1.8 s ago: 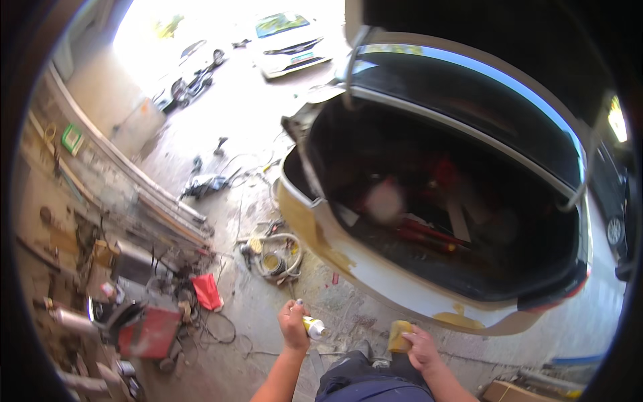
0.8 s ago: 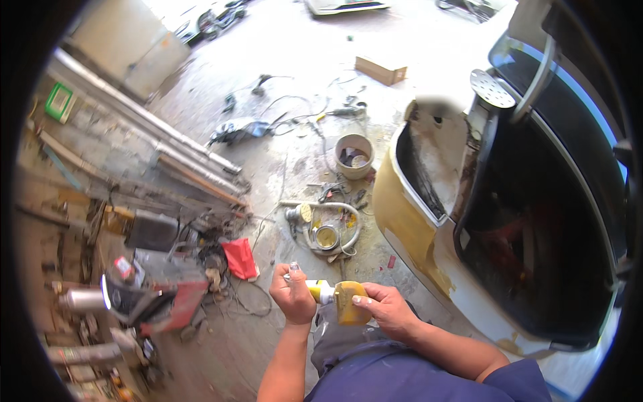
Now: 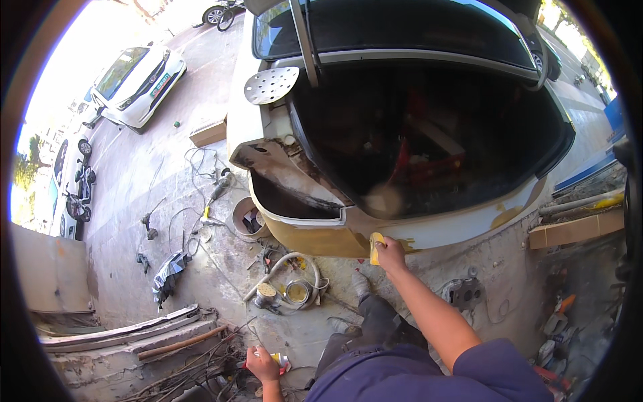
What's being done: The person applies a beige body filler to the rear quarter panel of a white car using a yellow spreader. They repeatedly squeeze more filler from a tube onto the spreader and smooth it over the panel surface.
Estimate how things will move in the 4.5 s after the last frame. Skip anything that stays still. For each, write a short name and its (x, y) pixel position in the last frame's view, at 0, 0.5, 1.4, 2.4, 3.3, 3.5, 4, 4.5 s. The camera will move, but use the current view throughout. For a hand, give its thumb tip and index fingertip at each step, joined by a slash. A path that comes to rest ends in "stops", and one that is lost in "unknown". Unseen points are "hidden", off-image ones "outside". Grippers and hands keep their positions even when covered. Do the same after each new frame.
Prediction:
yellow plastic spreader: (377, 248) (357, 238) (380, 235) (373, 242) (397, 241) (369, 246) (384, 273) (348, 251)
white and yellow filler tube: (277, 361) (281, 354) (285, 349) (287, 351) (287, 356) (288, 357) (280, 359) (251, 362)
left hand: (259, 347)/(262, 350) (264, 343)/(267, 349) (268, 336)/(271, 342) (271, 338)/(275, 345) (270, 342)/(274, 349) (271, 343)/(275, 349) (263, 346)/(268, 353) (236, 349)/(240, 354)
right hand: (376, 243)/(377, 246) (357, 231)/(356, 235) (378, 239)/(379, 237) (373, 237)/(375, 241) (396, 245)/(397, 237) (369, 245)/(370, 244) (389, 267)/(385, 269) (352, 248)/(351, 256)

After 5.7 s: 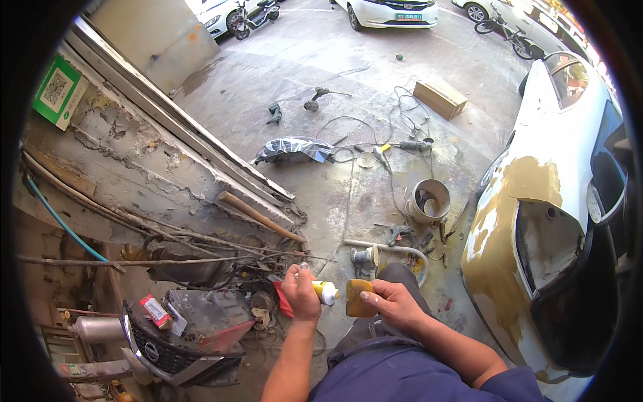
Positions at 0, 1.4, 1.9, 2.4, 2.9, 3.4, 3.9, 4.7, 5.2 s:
yellow plastic spreader: (360, 297) (466, 159) (488, 188) (540, 216) (544, 199) (542, 207) (542, 192) (552, 216) (543, 162)
white and yellow filler tube: (320, 290) (339, 108) (391, 66) (444, 70) (481, 86) (529, 98) (538, 109) (539, 109) (543, 114)
left hand: (303, 266)/(309, 278) (340, 97)/(340, 102) (398, 59)/(399, 65) (451, 68)/(451, 71) (492, 87)/(488, 91) (540, 107)/(533, 102) (547, 120)/(541, 114) (548, 122)/(543, 117) (552, 130)/(549, 124)
right hand: (364, 294)/(357, 292) (471, 160)/(471, 159) (492, 191)/(492, 194) (539, 213)/(540, 221) (538, 196)/(550, 201) (541, 204)/(543, 209) (538, 187)/(542, 193) (544, 212)/(555, 218) (537, 157)/(544, 164)

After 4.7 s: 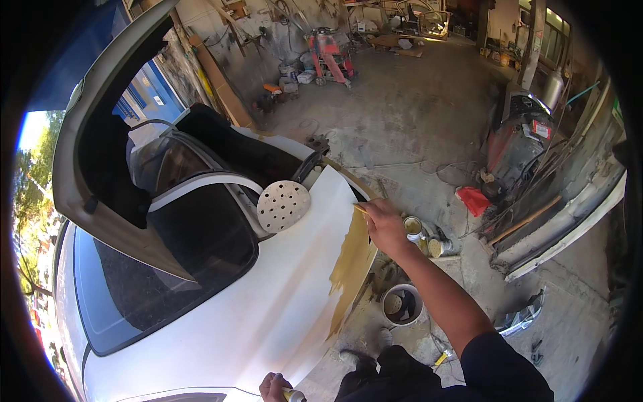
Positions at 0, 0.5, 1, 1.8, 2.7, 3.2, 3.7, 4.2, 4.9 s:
yellow plastic spreader: (361, 209) (330, 301) (358, 251) (355, 261) (356, 271) (362, 253) (373, 238) (363, 263) (354, 327)
white and yellow filler tube: (291, 395) (294, 384) (288, 308) (294, 255) (291, 254) (295, 255) (295, 254) (296, 253) (288, 249)
left hand: (276, 375)/(285, 384) (280, 359)/(283, 369) (283, 272)/(282, 285) (306, 227)/(298, 233) (301, 227)/(292, 233) (304, 229)/(294, 234) (305, 228)/(295, 235) (307, 226)/(296, 232) (300, 220)/(287, 228)
right hand: (370, 216)/(362, 203) (339, 309)/(332, 296) (361, 262)/(363, 246) (356, 270)/(357, 257) (356, 279)/(358, 268) (367, 249)/(364, 255) (376, 238)/(376, 235) (361, 271)/(361, 264) (359, 326)/(355, 326)

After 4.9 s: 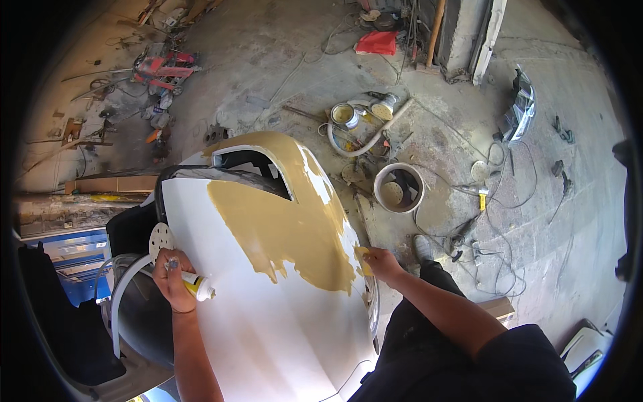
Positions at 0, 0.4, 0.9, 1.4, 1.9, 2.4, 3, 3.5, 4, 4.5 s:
yellow plastic spreader: (363, 260) (329, 242) (340, 246) (336, 240) (339, 243) (314, 226) (301, 249) (313, 220) (313, 210) (344, 299)
right hand: (365, 256)/(363, 257) (332, 248)/(328, 241) (340, 243)/(337, 243) (335, 238)/(334, 238) (338, 239)/(338, 242) (312, 220)/(310, 222) (308, 259)/(299, 243) (313, 220)/(313, 222) (313, 216)/(311, 212) (346, 297)/(345, 297)

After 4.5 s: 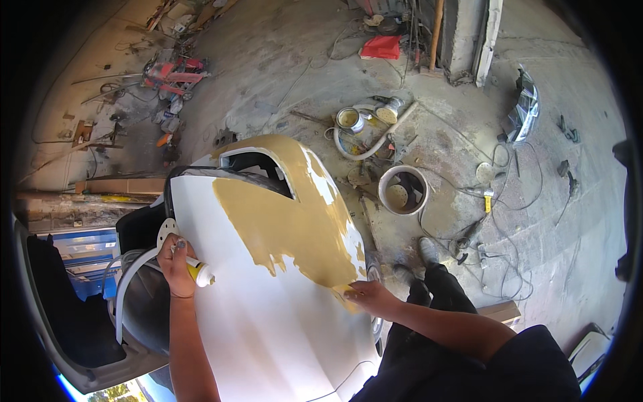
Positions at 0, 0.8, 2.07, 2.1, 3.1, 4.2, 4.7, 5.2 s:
yellow plastic spreader: (345, 296) (358, 312) (348, 209) (339, 209) (336, 204) (334, 191) (368, 245) (362, 276)
white and yellow filler tube: (198, 271) (324, 309) (187, 261) (187, 269) hidden hidden hidden hidden
left hand: (181, 239)/(184, 250) (297, 285)/(304, 293) (173, 239)/(173, 243) (171, 245)/(170, 248) (175, 246)/(174, 247) (185, 224)/(185, 235) (177, 227)/(177, 238) (158, 244)/(162, 245)
right hand: (346, 294)/(346, 295) (361, 311)/(351, 312) (347, 210)/(346, 211) (341, 208)/(341, 209) (337, 209)/(335, 203) (338, 198)/(332, 189) (370, 246)/(365, 242) (368, 279)/(360, 273)

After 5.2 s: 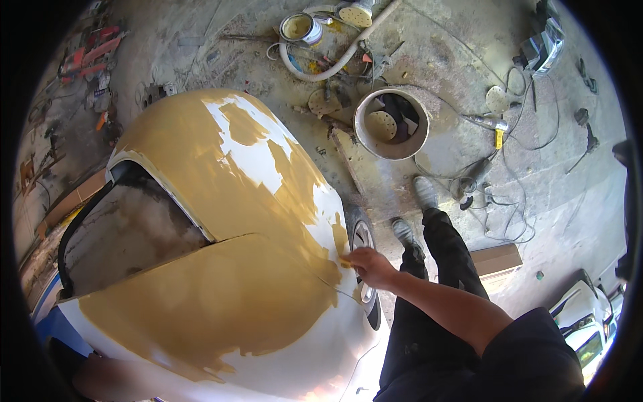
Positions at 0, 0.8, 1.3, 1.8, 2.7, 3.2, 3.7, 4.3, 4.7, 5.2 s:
yellow plastic spreader: (346, 262) (360, 277) (346, 258) (339, 276) (342, 278) (346, 267) (350, 273) (308, 239) (299, 248) (331, 279)
white and yellow filler tube: hidden hidden (112, 367) (117, 368) (118, 372) (118, 370) (119, 374) (123, 379) (114, 368) (111, 364)
left hand: (103, 392)/(104, 372) (94, 384)/(96, 364) (85, 374)/(91, 363) (84, 366)/(86, 350) (87, 370)/(90, 361) (85, 368)/(88, 357) (89, 371)/(94, 359) (90, 377)/(97, 362) (88, 373)/(96, 365) (87, 370)/(94, 359)
right hand: (354, 265)/(342, 259) (367, 281)/(357, 275) (355, 261)/(344, 256) (353, 279)/(341, 272) (360, 283)/(345, 280) (355, 272)/(347, 266) (352, 270)/(350, 266) (314, 246)/(312, 233) (305, 256)/(301, 244) (337, 284)/(334, 279)

